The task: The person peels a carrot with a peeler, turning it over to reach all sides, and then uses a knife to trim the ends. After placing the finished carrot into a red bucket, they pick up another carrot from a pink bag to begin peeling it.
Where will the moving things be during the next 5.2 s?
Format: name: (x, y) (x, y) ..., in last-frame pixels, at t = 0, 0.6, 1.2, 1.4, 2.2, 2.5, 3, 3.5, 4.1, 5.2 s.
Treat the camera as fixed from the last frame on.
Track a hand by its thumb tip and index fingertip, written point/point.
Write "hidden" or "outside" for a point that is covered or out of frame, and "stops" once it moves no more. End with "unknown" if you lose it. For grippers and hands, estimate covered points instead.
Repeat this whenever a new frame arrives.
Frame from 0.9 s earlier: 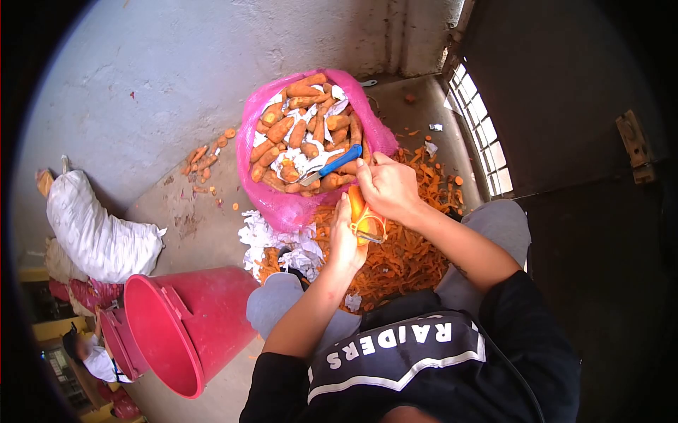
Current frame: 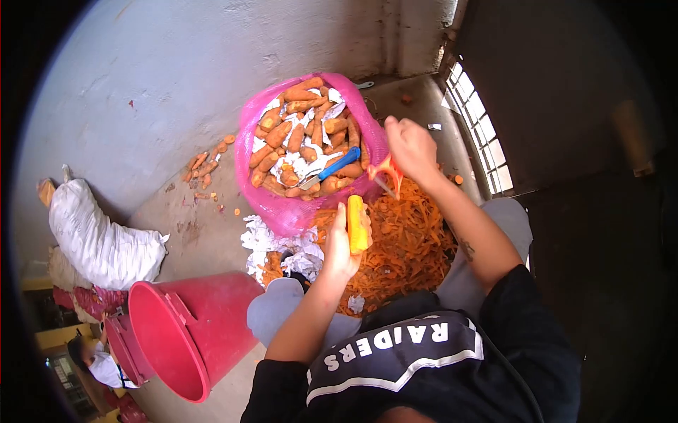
peeled yellow-orange carrot: (357, 224) (370, 229) (359, 221) (358, 220) (358, 222) (373, 230) (359, 221) (373, 230) (364, 222) (366, 221)
orange Y-shaped peeler: (388, 172) (376, 190) (367, 223) (366, 223) (366, 226) (376, 183) (366, 224) (397, 153) (367, 222) (372, 201)
left hand: (341, 202)/(364, 205) (357, 206)/(373, 205) (342, 201)/(358, 200) (343, 198)/(361, 195) (342, 199)/(359, 196) (355, 206)/(370, 205) (340, 197)/(361, 197) (359, 204)/(383, 205) (343, 193)/(359, 190) (352, 197)/(371, 195)
right hand: (393, 118)/(396, 142) (373, 137)/(384, 156) (348, 173)/(360, 188) (351, 171)/(365, 187) (355, 170)/(369, 187) (380, 129)/(387, 147) (357, 167)/(369, 184) (411, 104)/(410, 126) (358, 165)/(369, 182) (370, 144)/(377, 162)

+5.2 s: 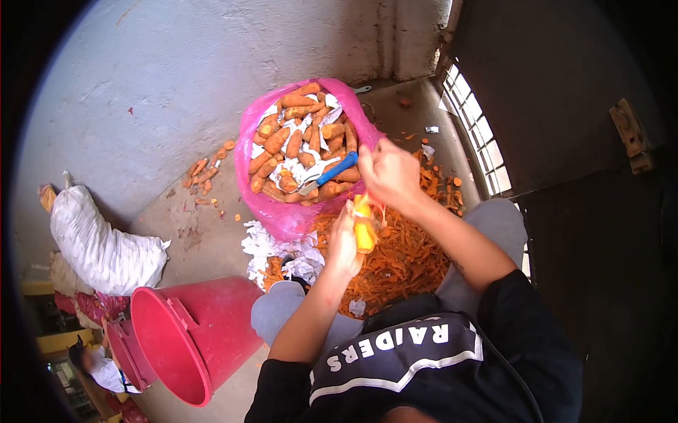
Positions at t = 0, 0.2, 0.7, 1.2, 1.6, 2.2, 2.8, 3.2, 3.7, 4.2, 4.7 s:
peeled yellow-orange carrot: (363, 225) (375, 233) (358, 223) (364, 232) (355, 224) (367, 235) (354, 225) (358, 229) (328, 199) (309, 200) (286, 203)
orange Y-shaped peeler: (369, 205) (393, 154) (364, 226) (387, 166) (364, 231) (391, 157) (361, 230) (390, 161) (383, 223) (361, 218) hidden
left hand: (348, 202)/(368, 200) (361, 206)/(384, 211) (341, 199)/(359, 197) (353, 203)/(375, 209) (340, 198)/(358, 197) (358, 204)/(376, 211) (339, 199)/(357, 196) (343, 202)/(368, 206) (304, 194)/(320, 184) (319, 209)/(320, 199) (290, 209)/(280, 199)
right hand: (365, 149)/(373, 167) (404, 107)/(405, 128) (354, 172)/(368, 189) (399, 114)/(399, 135) (351, 177)/(357, 194) (403, 109)/(403, 131) (351, 174)/(361, 190) (401, 110)/(399, 134) (330, 199)/(333, 191) (316, 200)/(308, 192) (329, 179)/(325, 167)

